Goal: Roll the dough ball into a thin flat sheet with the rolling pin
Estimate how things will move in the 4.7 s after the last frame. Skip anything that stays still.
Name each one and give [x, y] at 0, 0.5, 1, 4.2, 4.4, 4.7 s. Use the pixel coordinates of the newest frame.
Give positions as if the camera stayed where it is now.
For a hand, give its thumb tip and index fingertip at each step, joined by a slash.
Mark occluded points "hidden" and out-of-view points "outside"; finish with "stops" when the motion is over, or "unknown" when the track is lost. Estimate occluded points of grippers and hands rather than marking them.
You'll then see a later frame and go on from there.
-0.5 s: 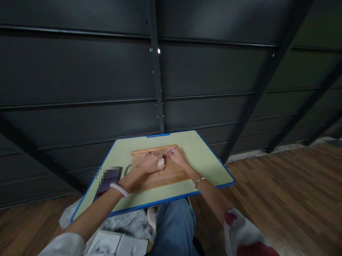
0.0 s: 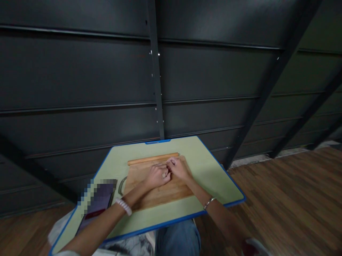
white dough ball: [164, 174] [154, 172] [156, 177] [163, 171] [162, 172] [165, 175]
left hand: [169, 173]/[165, 178] [152, 161]/[151, 163] [161, 179]/[159, 178] [165, 170]/[165, 175] [161, 164]/[164, 170] [168, 173]/[169, 170]

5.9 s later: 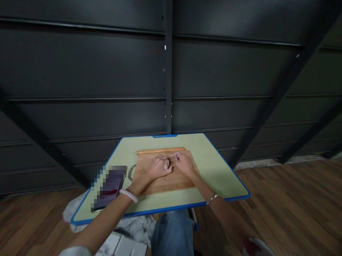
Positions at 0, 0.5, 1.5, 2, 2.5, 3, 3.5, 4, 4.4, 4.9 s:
white dough ball: [166, 166] [162, 159] [168, 161] [164, 166] [166, 166] [169, 167] hidden hidden hidden [166, 169]
left hand: [170, 166]/[169, 167] [160, 153]/[164, 155] [171, 162]/[171, 163] [156, 153]/[163, 154] [161, 152]/[166, 149] [162, 155]/[167, 153] unknown
right hand: [176, 156]/[174, 158] [178, 153]/[175, 155] [178, 154]/[174, 156] [168, 155]/[163, 156] [162, 152]/[159, 158] [173, 155]/[172, 153] [163, 158]/[160, 163] [166, 153]/[162, 156] [168, 152]/[163, 158] [166, 154]/[161, 162]

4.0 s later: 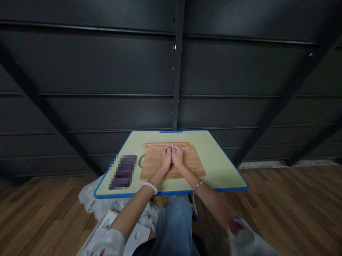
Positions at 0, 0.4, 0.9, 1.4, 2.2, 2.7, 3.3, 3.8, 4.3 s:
wooden rolling pin: [167, 144] [167, 144] [167, 144] [167, 144] [167, 144] [170, 142] [173, 139] [178, 144] [175, 150]

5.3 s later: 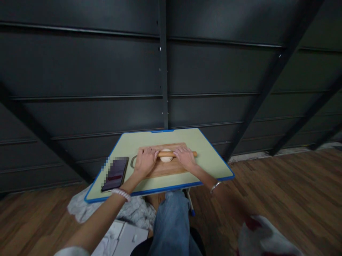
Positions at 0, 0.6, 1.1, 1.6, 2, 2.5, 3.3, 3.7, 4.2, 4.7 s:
left hand: [158, 153]/[156, 153] [157, 160]/[155, 159] [157, 150]/[153, 154] [158, 145]/[155, 149] [159, 143]/[156, 146] unknown
right hand: [175, 153]/[174, 152] [175, 157]/[175, 155] [173, 151]/[172, 151] [172, 146]/[172, 149] [171, 144]/[176, 152] [171, 144]/[175, 152] [173, 146]/[176, 150] [172, 150]/[173, 151] [173, 157]/[175, 154] [175, 150]/[175, 148]

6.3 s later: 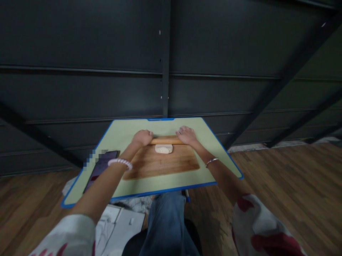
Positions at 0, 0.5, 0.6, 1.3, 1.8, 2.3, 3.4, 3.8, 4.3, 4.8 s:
wooden rolling pin: [166, 141] [166, 144] [166, 145] [165, 152] [164, 155] [165, 158] [164, 148] [165, 143] [165, 143] [164, 147]
left hand: [152, 133]/[149, 137] [151, 138]/[149, 139] [150, 139]/[149, 140] [151, 150]/[151, 142] [150, 156]/[151, 148] [149, 161]/[152, 154] [156, 143]/[153, 142] [157, 135]/[153, 133] [153, 132]/[150, 135] [151, 141]/[150, 142]
right hand: [177, 132]/[178, 133] [177, 135]/[178, 138] [178, 136]/[179, 138] [180, 149]/[178, 147] [180, 154]/[178, 153] [179, 158]/[177, 154] [174, 139]/[175, 139] [171, 133]/[173, 135] [173, 133]/[175, 134] [172, 142]/[173, 140]

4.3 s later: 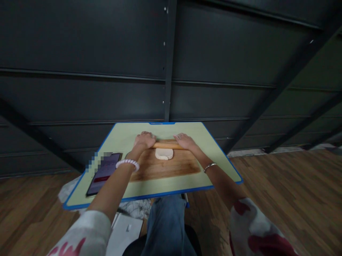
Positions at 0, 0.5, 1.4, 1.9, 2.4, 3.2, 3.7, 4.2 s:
white dough ball: [164, 152] [164, 152] [164, 154] [171, 153] [171, 150] [168, 155] [166, 158] [169, 159]
wooden rolling pin: [166, 146] [165, 150] [174, 133] [179, 135] stops
left hand: [154, 135]/[151, 138] [153, 144]/[151, 145] [163, 166]/[162, 145] [173, 159]/[173, 149] [177, 152]/[174, 149] [178, 147]/[177, 151] [169, 163]/[169, 150] [175, 166]/[176, 155]
right hand: [174, 136]/[175, 137] [173, 145]/[174, 143] [177, 142]/[175, 138] [181, 141]/[180, 139] [182, 141]/[182, 139] stops

